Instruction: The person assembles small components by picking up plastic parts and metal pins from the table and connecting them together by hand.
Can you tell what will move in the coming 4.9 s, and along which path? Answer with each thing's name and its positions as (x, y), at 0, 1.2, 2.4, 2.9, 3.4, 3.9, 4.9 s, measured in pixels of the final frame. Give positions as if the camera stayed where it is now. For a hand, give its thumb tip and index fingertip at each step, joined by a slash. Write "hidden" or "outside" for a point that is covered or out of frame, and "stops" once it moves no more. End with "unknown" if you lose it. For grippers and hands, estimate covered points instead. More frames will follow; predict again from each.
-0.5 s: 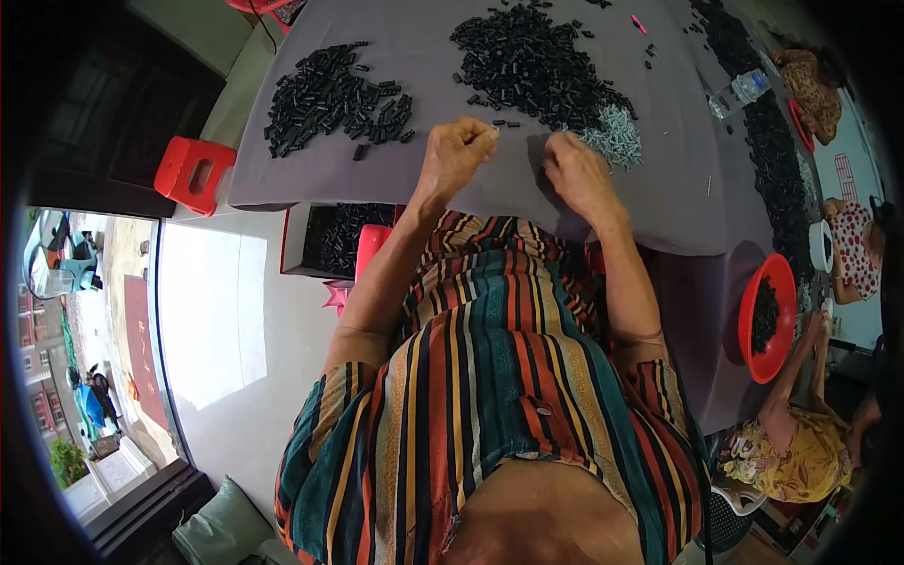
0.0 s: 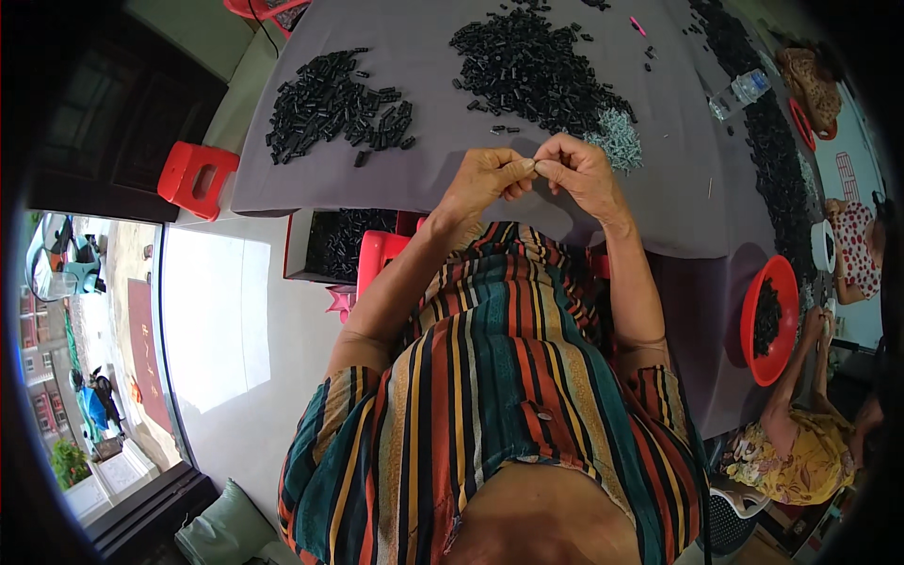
black plastic socket piece: hidden (538, 161) (546, 169) (525, 148) (477, 115) (485, 120) (538, 165)
black plastic mating piece: (513, 130) (513, 130) (513, 130) (513, 130) (513, 130) (522, 138) (545, 161)
left hand: (530, 158)/(529, 171) (534, 163)/(537, 154) (547, 175)/(540, 164) (522, 152)/(523, 151) (471, 120)/(476, 114) (480, 125)/(485, 121) (537, 167)/(536, 168)
right hand: (539, 159)/(539, 161) (563, 156)/(562, 147) (563, 160)/(560, 149) (572, 150)/(564, 137) (536, 139)/(533, 131) (520, 127)/(521, 119) (558, 155)/(549, 147)

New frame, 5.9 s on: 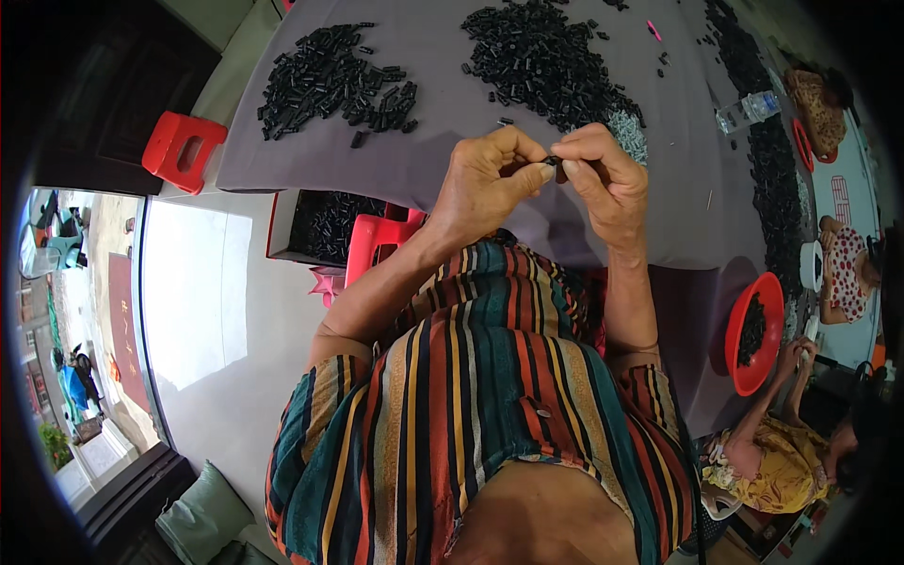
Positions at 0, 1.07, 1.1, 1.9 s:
black plastic mating piece: (557, 161) (547, 142) (546, 141) hidden
left hand: (546, 167)/(543, 161) (540, 158)/(535, 159) (539, 156)/(533, 158) (519, 163)/(521, 170)
right hand: (562, 160)/(556, 151) (553, 165)/(557, 137) (552, 166)/(559, 136) (509, 169)/(538, 176)

